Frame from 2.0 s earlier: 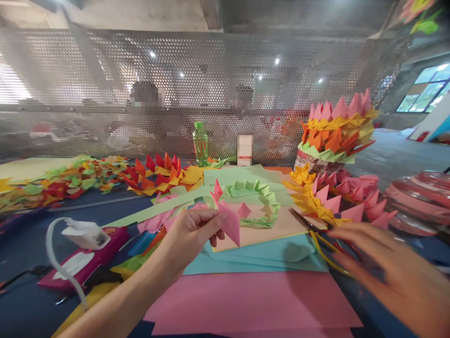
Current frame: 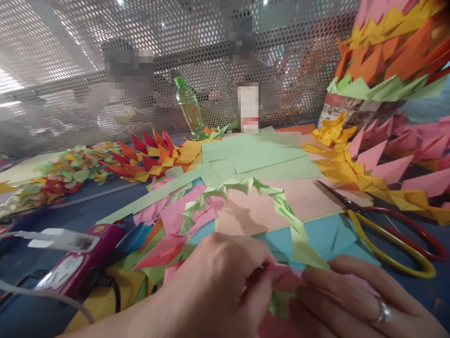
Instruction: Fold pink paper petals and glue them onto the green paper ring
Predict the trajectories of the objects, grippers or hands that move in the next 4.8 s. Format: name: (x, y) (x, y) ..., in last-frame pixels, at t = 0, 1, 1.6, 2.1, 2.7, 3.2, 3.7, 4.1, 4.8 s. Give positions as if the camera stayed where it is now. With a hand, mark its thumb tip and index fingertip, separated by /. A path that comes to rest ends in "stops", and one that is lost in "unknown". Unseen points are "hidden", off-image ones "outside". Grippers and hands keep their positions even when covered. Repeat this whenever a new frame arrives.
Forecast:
folded pink paper petal: (283, 278) (284, 279) (279, 275) (279, 280) (275, 296) (275, 297) (277, 295) (279, 287) (281, 292)
left hand: (269, 272)/(273, 297) (270, 280)/(272, 308) (273, 277)/(261, 315) (274, 280)/(273, 311) (261, 310)/(283, 317) (259, 299)/(270, 319) (261, 301)/(280, 313) (260, 298)/(291, 275) (260, 297)/(288, 283)

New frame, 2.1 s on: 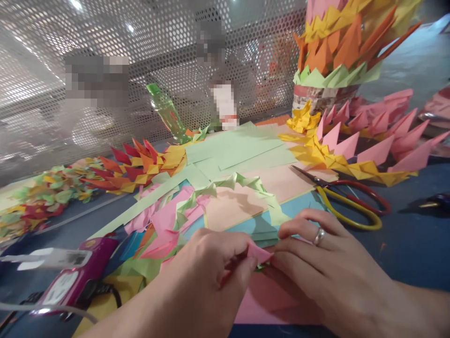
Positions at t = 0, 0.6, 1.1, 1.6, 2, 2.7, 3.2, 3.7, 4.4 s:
folded pink paper petal: (259, 254) (258, 269) (258, 269) (260, 268) (261, 260) (262, 264) (265, 275) (263, 262) (263, 264)
left hand: (253, 254)/(255, 280) (245, 280)/(263, 282) (243, 273)/(252, 285) (245, 274)/(261, 279) (245, 273)/(268, 248) (244, 272)/(265, 255) (239, 277)/(264, 253) (244, 271)/(265, 251) (242, 276)/(268, 249)
right hand: (285, 252)/(272, 262) (276, 258)/(278, 267) (279, 260)/(288, 274) (275, 265)/(281, 271) (271, 264)/(270, 270) (272, 268)/(273, 276) (273, 272)/(273, 279) (278, 267)/(274, 278) (280, 271)/(275, 279)

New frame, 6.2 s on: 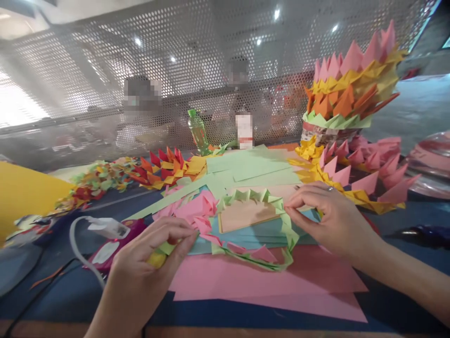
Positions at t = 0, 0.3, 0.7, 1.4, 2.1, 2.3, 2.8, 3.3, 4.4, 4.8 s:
folded pink paper petal: (262, 253) (265, 255) (265, 255) (248, 233) (235, 198) (234, 197) (231, 193) stops
green paper ring: (252, 228) (253, 230) (256, 232) (249, 210) (248, 190) stops
left hand: (191, 237)/(191, 243) (205, 255)/(210, 264) (220, 265)/(230, 240) (218, 231)/(229, 228) (215, 188)/(224, 172) (229, 202)/(245, 181) (241, 215)/(257, 205) (241, 215)/(242, 214) (243, 214)/(248, 211) (246, 214)/(249, 209)
right hand: (289, 207)/(293, 214) (293, 197)/(302, 214) (293, 191)/(282, 182) (268, 187)/(270, 181) (273, 171)/(273, 163) (269, 183)/(269, 182) (264, 212)/(254, 199) (261, 210)/(257, 212) (259, 210)/(256, 212) (257, 210)/(255, 212)

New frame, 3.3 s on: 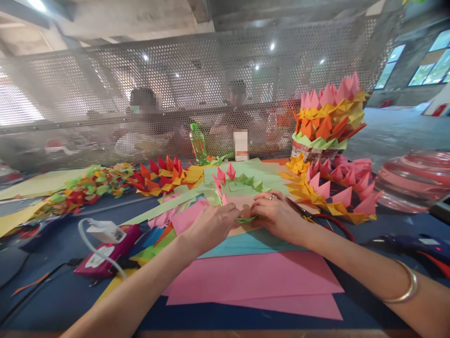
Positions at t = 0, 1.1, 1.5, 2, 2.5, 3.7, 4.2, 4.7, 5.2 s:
left hand: (235, 222)/(236, 221) (237, 222)/(241, 219) (240, 222)/(242, 217) (249, 235)/(253, 234) (252, 236)/(249, 239) (268, 327)/(267, 298) (196, 223)/(195, 214) (196, 218)/(194, 213) (192, 209)/(189, 206)
right hand: (253, 218)/(250, 220) (251, 218)/(249, 220) (250, 218)/(248, 220) (249, 226)/(254, 209) (251, 229)/(254, 215) (262, 216)/(256, 214) (259, 223)/(254, 221) stops

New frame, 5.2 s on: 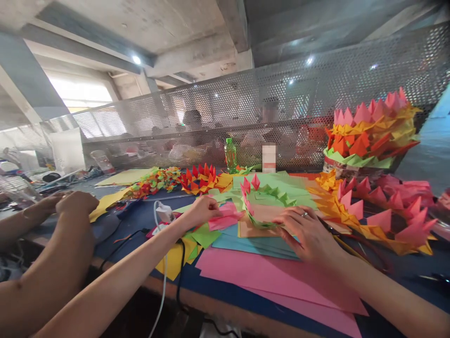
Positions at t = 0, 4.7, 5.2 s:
small pink paper sheet: (224, 216) (269, 255) (271, 258)
left hand: (222, 208)/(220, 205) (259, 263)/(258, 269) (260, 269)/(263, 269)

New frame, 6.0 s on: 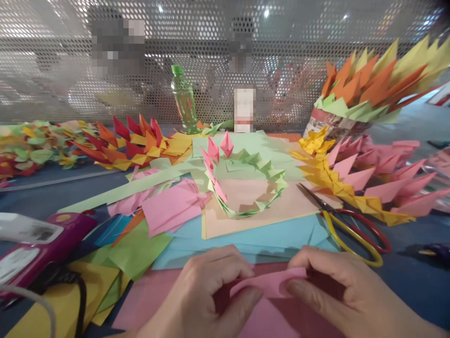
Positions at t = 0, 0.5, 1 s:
small pink paper sheet: (270, 284) (267, 284) (267, 294)
left hand: (248, 283)/(252, 301) (250, 284)/(246, 305) (252, 297)/(253, 317)
right hand: (285, 278)/(296, 296) (283, 274)/(300, 296) (289, 291)/(297, 307)

